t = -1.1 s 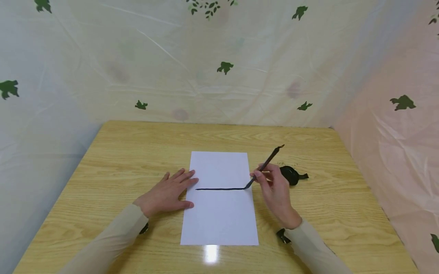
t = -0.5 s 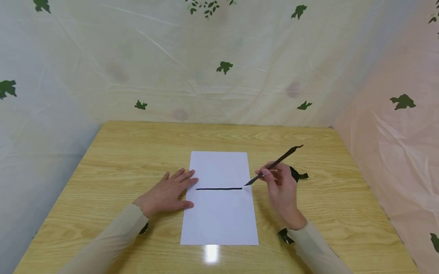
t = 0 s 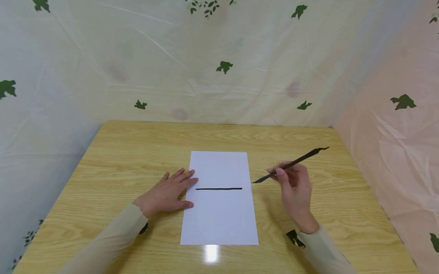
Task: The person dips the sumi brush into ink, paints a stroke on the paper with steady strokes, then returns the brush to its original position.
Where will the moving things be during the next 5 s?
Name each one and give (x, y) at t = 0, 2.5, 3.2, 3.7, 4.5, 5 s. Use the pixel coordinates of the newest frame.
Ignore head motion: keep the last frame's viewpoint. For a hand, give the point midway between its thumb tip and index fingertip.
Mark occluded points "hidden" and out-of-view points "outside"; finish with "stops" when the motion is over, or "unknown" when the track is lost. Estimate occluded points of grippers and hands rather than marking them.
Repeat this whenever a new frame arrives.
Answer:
black sumi brush: (288, 165) (324, 183) (306, 187) (299, 193) (300, 196) (303, 198)
right hand: (281, 167) (317, 178) (308, 186) (305, 195) (305, 197) (308, 200)

